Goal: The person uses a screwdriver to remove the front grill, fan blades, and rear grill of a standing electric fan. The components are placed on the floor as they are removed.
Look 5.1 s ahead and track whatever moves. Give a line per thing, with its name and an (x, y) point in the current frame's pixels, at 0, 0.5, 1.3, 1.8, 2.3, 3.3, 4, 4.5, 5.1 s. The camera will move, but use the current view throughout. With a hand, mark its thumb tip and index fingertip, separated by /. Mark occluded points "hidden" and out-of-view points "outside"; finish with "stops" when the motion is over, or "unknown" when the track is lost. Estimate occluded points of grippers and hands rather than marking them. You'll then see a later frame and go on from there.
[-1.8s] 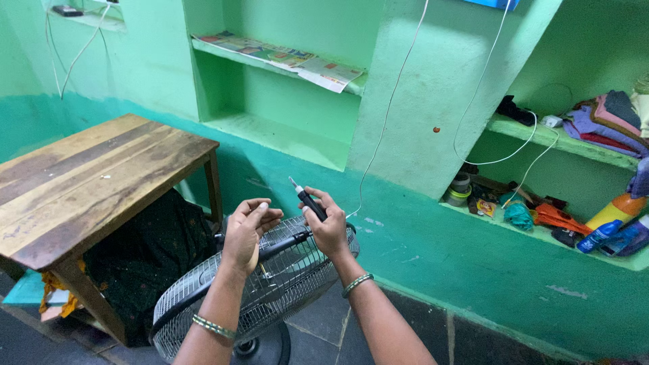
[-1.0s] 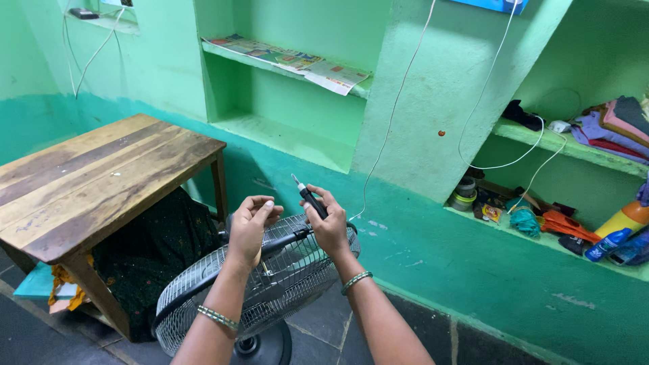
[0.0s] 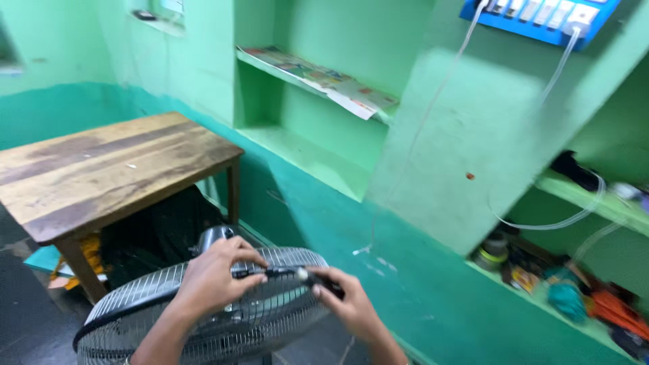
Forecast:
black-handled screwdriver: (318, 281) (308, 284) (308, 283) (308, 277) (299, 270) stops
right hand: (314, 292)/(307, 273) (307, 299)/(303, 272) (305, 297)/(302, 270) (307, 288)/(302, 267) (311, 275)/(302, 263) (299, 283)/(302, 274) (291, 265)/(292, 282) (297, 279)/(307, 266) (297, 275)/(294, 264)

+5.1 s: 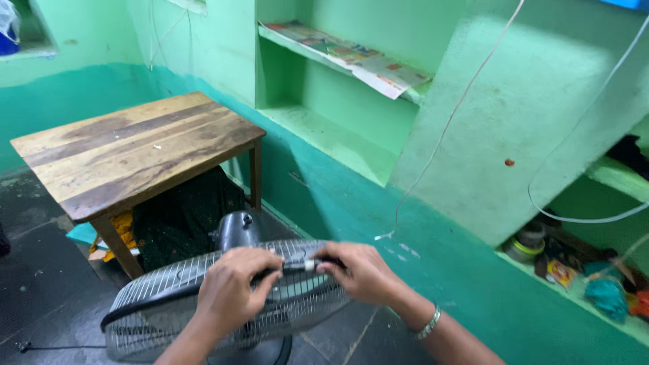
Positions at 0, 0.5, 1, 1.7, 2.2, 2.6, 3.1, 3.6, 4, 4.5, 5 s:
right hand: (319, 268)/(316, 256) (309, 271)/(314, 258) (326, 268)/(313, 265) (323, 276)/(315, 270) (317, 280)/(314, 264) (314, 275)/(311, 265) (320, 277)/(316, 270) (322, 279)/(313, 264) stops

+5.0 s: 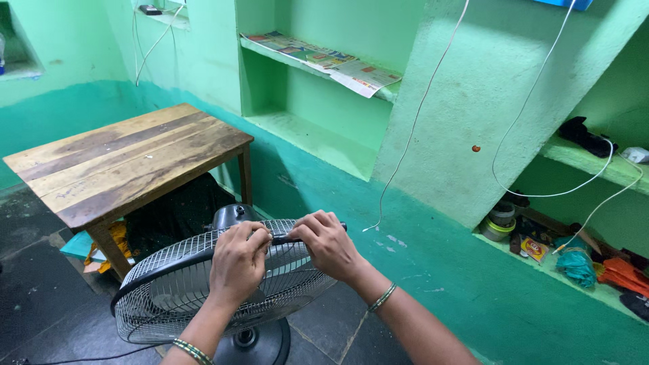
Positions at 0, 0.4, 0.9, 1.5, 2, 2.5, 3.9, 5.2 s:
black-handled screwdriver: (298, 238) (301, 242) (301, 238) (309, 244) (297, 267) (301, 265) (361, 342) (363, 350)
front wire fan grill: (241, 298) (241, 298) (241, 298) (241, 298) (243, 297) (234, 295) (339, 355) (339, 334)
left hand: (267, 244)/(267, 239) (267, 244)/(263, 240) (267, 247)/(264, 234) (269, 255)/(264, 227) (270, 267)/(270, 227) (259, 249)/(245, 224) outside/(334, 326) (335, 359)/(340, 355)
right hand: (302, 239)/(293, 235) (301, 253)/(294, 235) (300, 245)/(303, 232) (297, 252)/(301, 233) (291, 294)/(293, 242) (292, 296)/(292, 248) (364, 360)/(364, 334) (372, 355)/(371, 349)

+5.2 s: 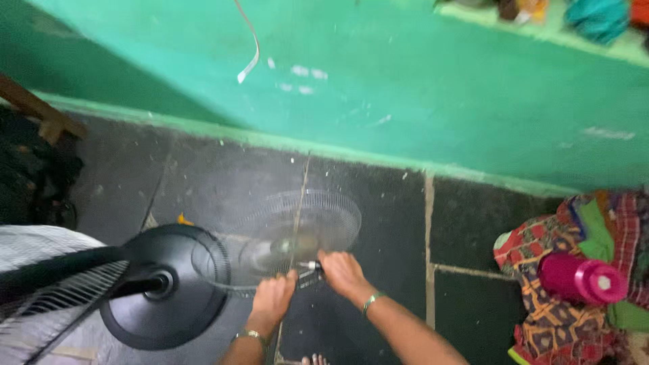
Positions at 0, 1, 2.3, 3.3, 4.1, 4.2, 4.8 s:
black-handled screwdriver: (315, 266) (320, 252) (306, 225) hidden hidden hidden outside
front wire fan grill: (280, 246) (295, 208) (286, 217) stops
black fan rim ring: (51, 276) (51, 276) (51, 276) (24, 323) (21, 335) (22, 336) (12, 358)
left hand: (284, 286)/(288, 278) (287, 277)/(288, 272) (268, 290)/(256, 245) unknown
right hand: (329, 266)/(326, 259) (327, 251)/(326, 250) (296, 239)/(292, 224) unknown

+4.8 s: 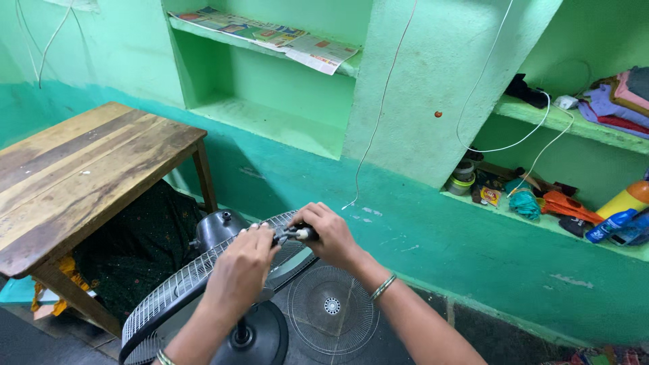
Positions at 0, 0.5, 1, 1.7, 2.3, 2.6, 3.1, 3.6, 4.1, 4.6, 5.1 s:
black-handled screwdriver: (305, 234) (307, 264) (342, 274) (385, 304) (359, 290) (358, 310) (362, 309) (360, 257) (312, 282) (274, 267) (270, 267)
black fan rim ring: (218, 289) (259, 305) (300, 335) (332, 317) (329, 264) (335, 285) (337, 303) stops
left hand: (275, 247)/(269, 230) (268, 273)/(266, 262) (308, 294)/(308, 278) (369, 314)/(369, 304) (344, 308)/(342, 290) (342, 331)/(338, 311) (345, 319)/(340, 297) (345, 286)/(343, 262) (248, 304)/(246, 276) (245, 301)/(245, 277) (245, 294)/(247, 274)
right hand: (300, 235)/(295, 223) (299, 254)/(305, 249) (334, 285)/(331, 269) (381, 316)/(383, 314) (357, 298)/(359, 288) (358, 317)/(360, 312) (360, 314)/(360, 309) (355, 267)/(355, 249) (309, 294)/(308, 275) (277, 273)/(272, 260) (268, 276)/(266, 265)

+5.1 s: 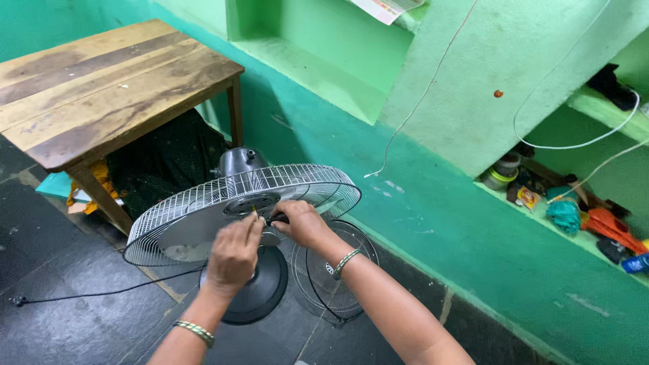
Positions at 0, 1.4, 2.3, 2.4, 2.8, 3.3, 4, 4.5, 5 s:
black-handled screwdriver: (279, 217) (262, 213) (263, 210) (268, 210) (264, 208) (261, 208) (255, 210) (261, 211) (264, 208)
left hand: (250, 237)/(255, 219) (219, 193)/(220, 171) (236, 235)/(217, 225) (227, 228)/(205, 213) (202, 219)/(195, 207) (200, 218)/(197, 207) (207, 214)/(205, 203) stops
right hand: (275, 224)/(276, 214) (263, 220)/(264, 212) (263, 217)/(267, 208) (270, 212)/(274, 207) (263, 217)/(265, 206) (261, 219)/(265, 208) (261, 221)/(257, 215) (260, 224)/(265, 201) (261, 210)/(274, 207)

